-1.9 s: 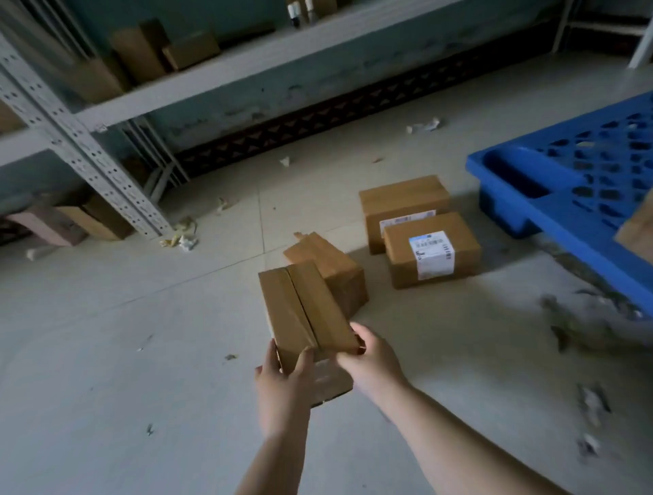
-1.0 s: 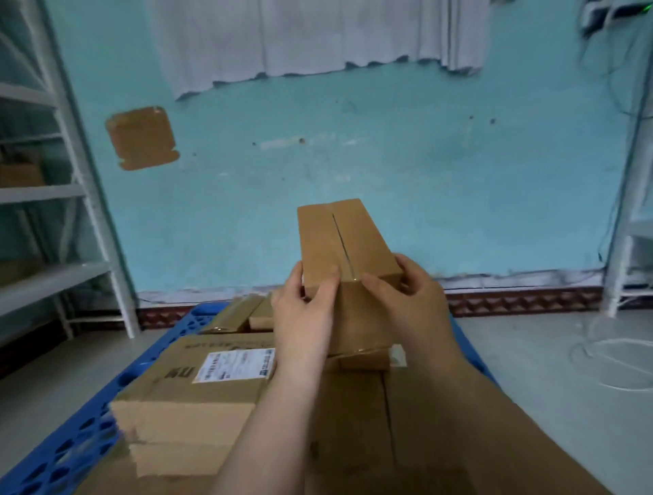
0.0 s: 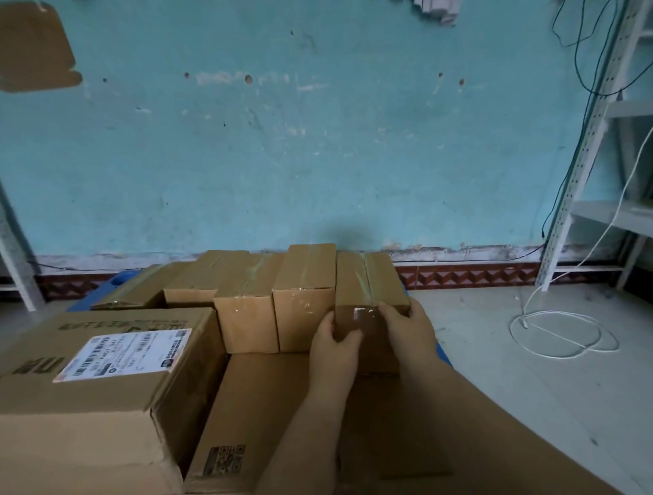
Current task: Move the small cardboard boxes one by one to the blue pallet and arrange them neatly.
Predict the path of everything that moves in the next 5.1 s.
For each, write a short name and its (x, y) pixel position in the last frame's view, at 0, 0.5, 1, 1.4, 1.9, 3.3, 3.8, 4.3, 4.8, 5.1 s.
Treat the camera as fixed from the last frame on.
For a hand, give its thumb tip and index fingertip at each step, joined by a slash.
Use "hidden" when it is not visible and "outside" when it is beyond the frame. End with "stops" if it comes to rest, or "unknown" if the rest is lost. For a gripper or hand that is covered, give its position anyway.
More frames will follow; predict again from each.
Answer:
small taped cardboard box: (369, 304) (365, 287) stops
small plain cardboard box: hidden hidden hidden hidden hidden (201, 387) (128, 428) stops
left hand: (359, 329)/(344, 306) (140, 308)/(123, 278) unknown
right hand: (380, 301)/(399, 293) (209, 261)/(260, 209) unknown

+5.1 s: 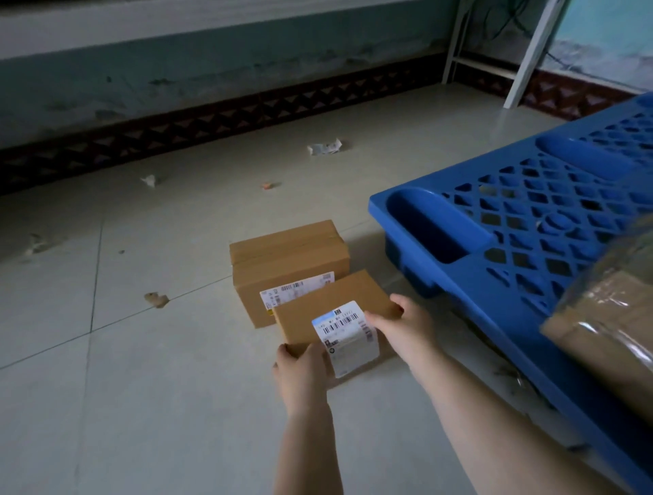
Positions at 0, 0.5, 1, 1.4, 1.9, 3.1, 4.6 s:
small cardboard box with wraparound label: (337, 329) (422, 269) hidden hidden hidden hidden hidden
left hand: (322, 345)/(308, 341) (329, 261)/(292, 236) unknown
right hand: (361, 314)/(377, 297) (486, 246)/(534, 181) unknown

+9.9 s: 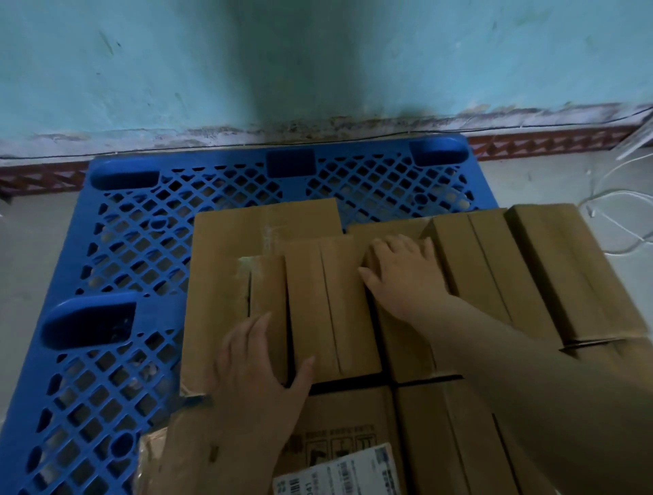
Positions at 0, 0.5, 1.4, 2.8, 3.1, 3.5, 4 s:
left hand: (311, 353)/(266, 308) (355, 337)/(312, 293) (289, 354)/(222, 316) (296, 361)/(227, 313) (288, 366)/(228, 348) (294, 366)/(228, 349) (373, 347)/(346, 302)
right hand: (360, 260)/(373, 228) (440, 237)/(457, 198) (370, 320)/(407, 266) outside outside/(383, 476) outside/(422, 460) outside/(513, 453)

